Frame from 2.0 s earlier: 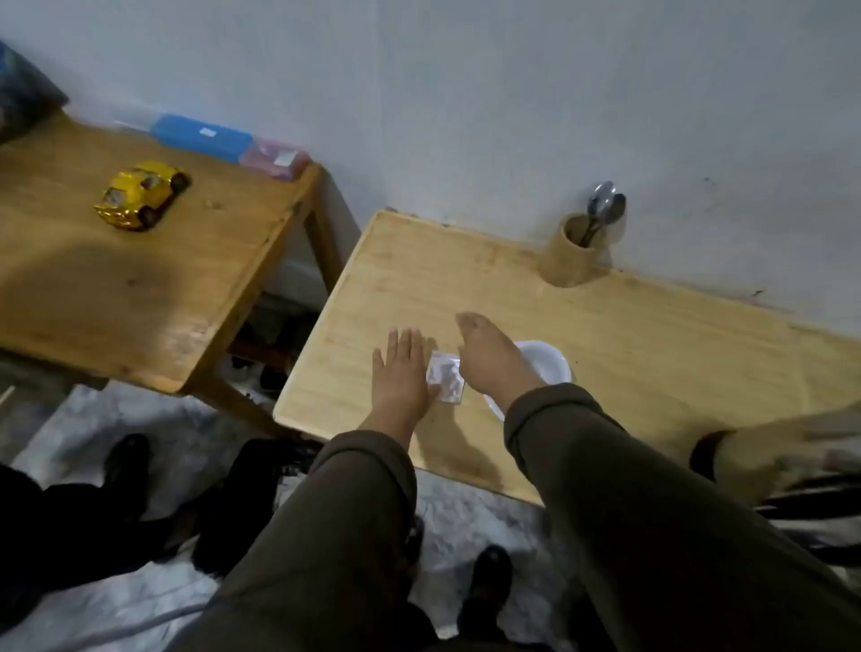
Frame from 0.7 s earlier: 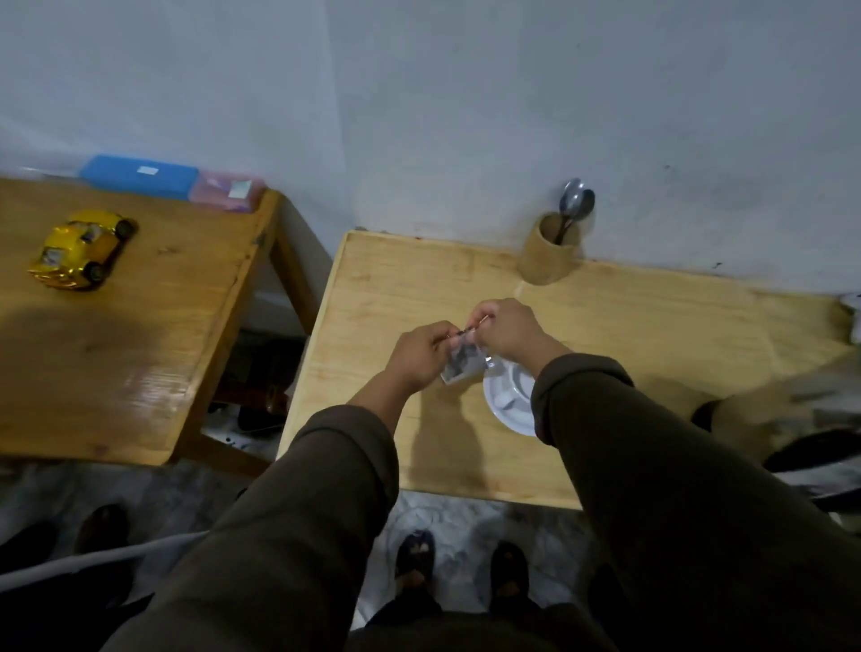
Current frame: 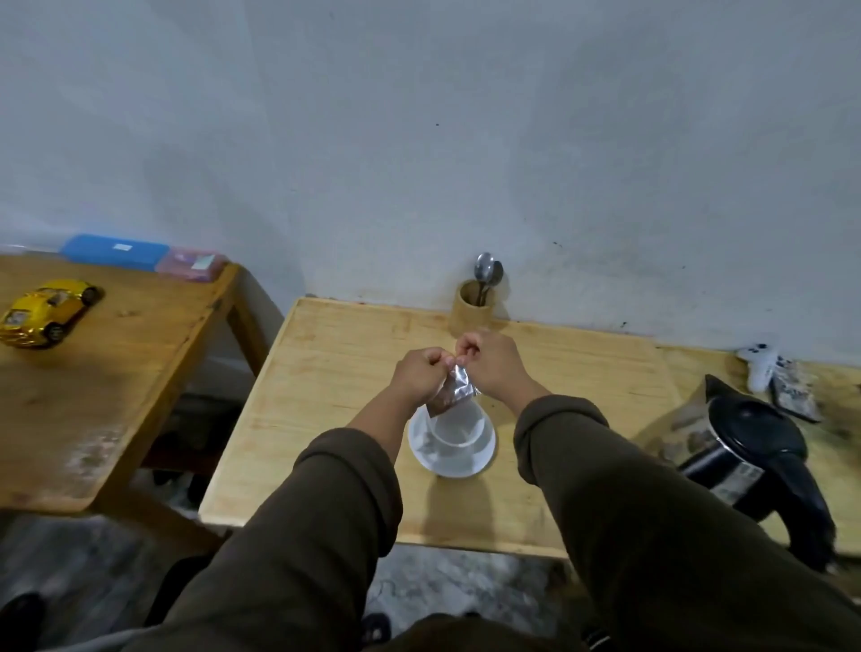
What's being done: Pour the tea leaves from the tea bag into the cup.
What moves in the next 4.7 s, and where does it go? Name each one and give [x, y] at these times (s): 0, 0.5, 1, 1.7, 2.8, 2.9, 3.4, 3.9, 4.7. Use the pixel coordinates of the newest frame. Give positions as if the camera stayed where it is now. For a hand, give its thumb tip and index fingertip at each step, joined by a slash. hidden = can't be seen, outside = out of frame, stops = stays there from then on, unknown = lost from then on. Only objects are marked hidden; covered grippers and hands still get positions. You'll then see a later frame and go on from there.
small silver tea sachet: [451, 389] [452, 389] [436, 401] [450, 409] [457, 404] [459, 404] [461, 406] [456, 403] [373, 432]
left hand: [448, 359]/[457, 371] [442, 362]/[458, 370] [423, 370]/[437, 376] [429, 396]/[430, 403] [447, 383]/[448, 396] [450, 394]/[450, 396] [447, 403]/[448, 403] [445, 395]/[444, 398] [358, 439]/[361, 434]
right hand: [463, 357]/[456, 361] [465, 373]/[462, 374] [462, 406]/[462, 406] [469, 431]/[463, 427] [486, 409]/[471, 415] [489, 407]/[471, 412] [487, 407]/[477, 411] [477, 405]/[470, 408] [405, 424]/[399, 422]

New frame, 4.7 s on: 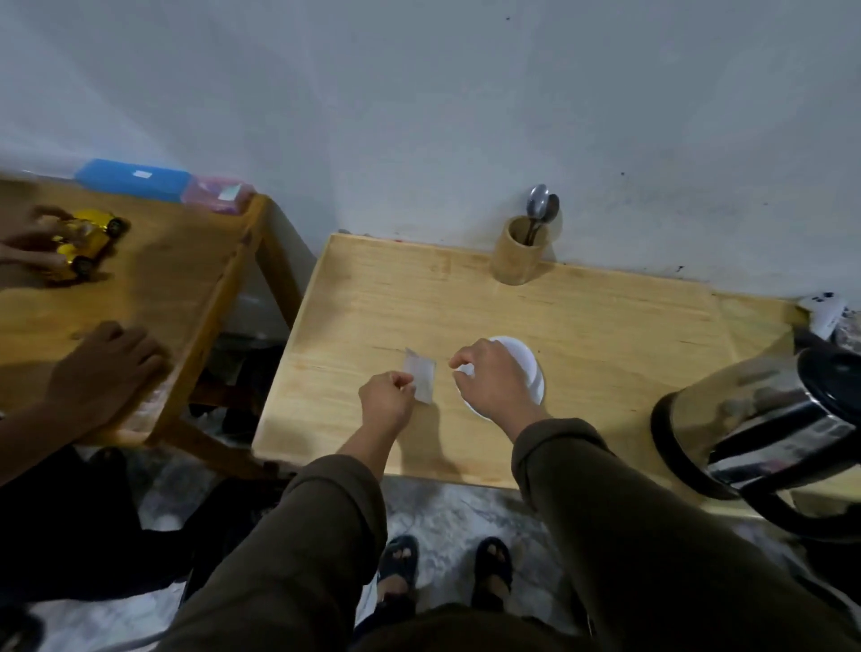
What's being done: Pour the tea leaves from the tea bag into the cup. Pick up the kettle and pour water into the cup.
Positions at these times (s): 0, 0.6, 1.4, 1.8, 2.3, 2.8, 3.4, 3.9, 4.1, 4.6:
steel electric kettle with black handle: [767, 433] [767, 433] [757, 417] [748, 409] [669, 377] [620, 380] [612, 378] stops
left hand: [407, 382]/[407, 377] [469, 396]/[443, 366] [506, 415]/[459, 373] [506, 415]/[456, 374] [503, 411]/[457, 373] [506, 413]/[458, 374] stops
right hand: [459, 369]/[450, 367] [561, 370]/[562, 338] [842, 476]/outside outside [784, 367]/[774, 342] [683, 336]/[671, 319] [657, 322]/[644, 311] [654, 318]/[643, 307] stops

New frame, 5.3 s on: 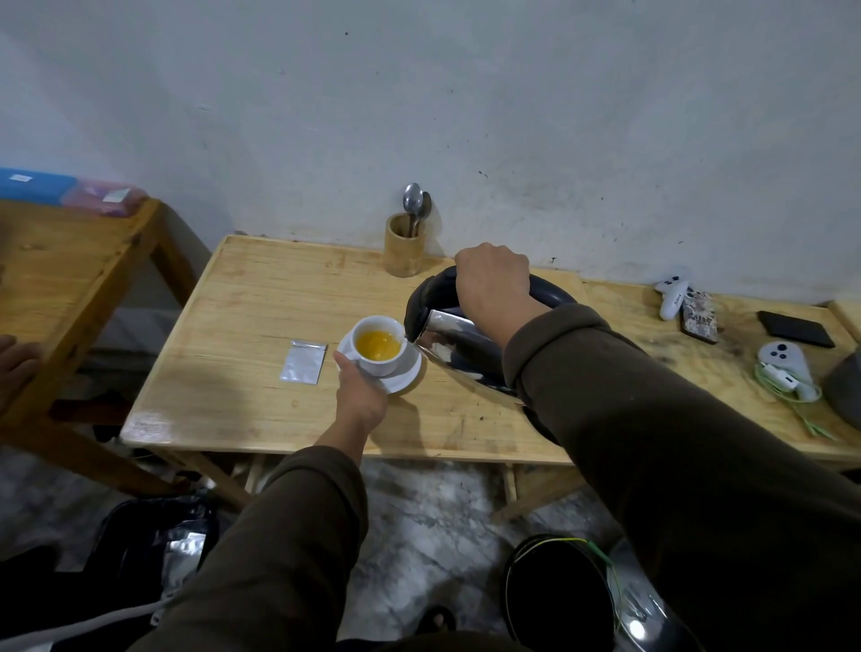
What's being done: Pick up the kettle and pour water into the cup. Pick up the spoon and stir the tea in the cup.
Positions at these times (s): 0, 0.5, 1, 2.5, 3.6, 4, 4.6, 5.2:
steel electric kettle with black handle: [470, 344] [492, 346] [580, 359] [597, 373] [606, 357] stops
shiny metal spoon: [410, 218] [410, 218] [410, 218] [410, 218] [410, 218] [411, 214] [416, 214] [408, 181]
left hand: [376, 384]/[332, 350] [389, 363]/[357, 350] [393, 403]/[376, 389] [388, 407]/[372, 394] [346, 353]/[356, 369] [348, 347]/[352, 354] [350, 357]/[355, 352] [356, 354]/[351, 365]
right hand: [468, 273]/[467, 264] [526, 286]/[518, 277] [645, 359]/[648, 345] [643, 410]/[660, 402] [438, 249]/[437, 257] [405, 215]/[416, 220] [425, 209]/[430, 211] [407, 179]/[409, 175]

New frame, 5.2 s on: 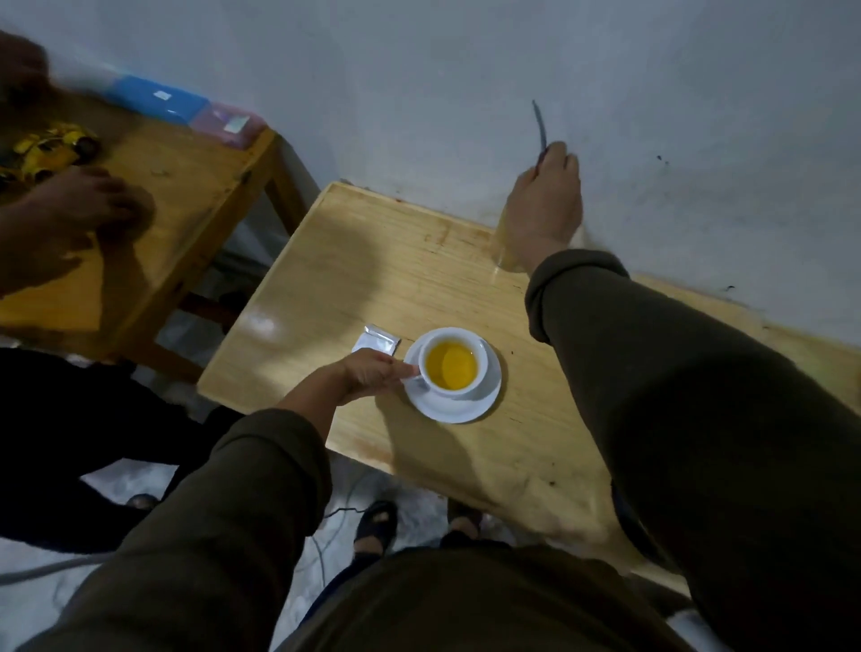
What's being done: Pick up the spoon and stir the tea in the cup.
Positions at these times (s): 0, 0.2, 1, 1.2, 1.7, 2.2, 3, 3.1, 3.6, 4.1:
shiny metal spoon: [542, 159] [535, 212] [464, 392] [468, 392] [474, 360] [461, 348] [460, 349] stops
right hand: [540, 163]/[545, 155] [527, 219]/[543, 207] [459, 409]/[448, 414] [445, 398]/[451, 403] [490, 345]/[483, 357] [462, 348]/[456, 342] [459, 342]/[448, 344] [458, 341]/[449, 348] [459, 337]/[453, 340] [452, 339]/[446, 344]

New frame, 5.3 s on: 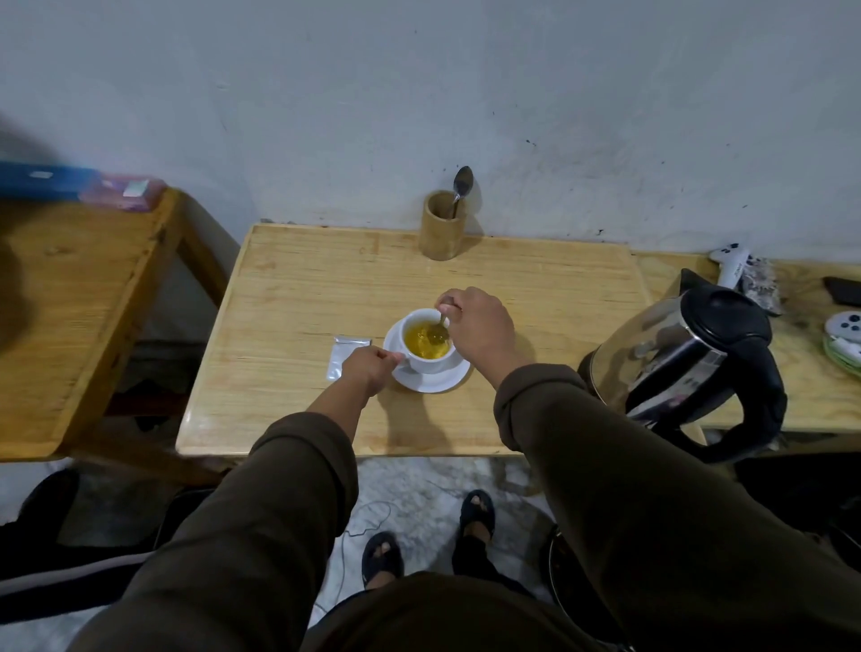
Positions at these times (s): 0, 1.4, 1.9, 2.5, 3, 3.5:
shiny metal spoon: [441, 323] [430, 325] [454, 358] [487, 373] [496, 366] [491, 363]
left hand: [404, 349]/[396, 363] [403, 350]/[396, 366] [404, 350]/[394, 363] [399, 353]/[393, 363] [415, 376]/[397, 365] [415, 375]/[396, 370]
right hand: [449, 302]/[439, 308] [434, 317]/[426, 322] [453, 362]/[461, 368] [496, 414]/[498, 405] [499, 395]/[501, 388] [488, 400]/[501, 407]

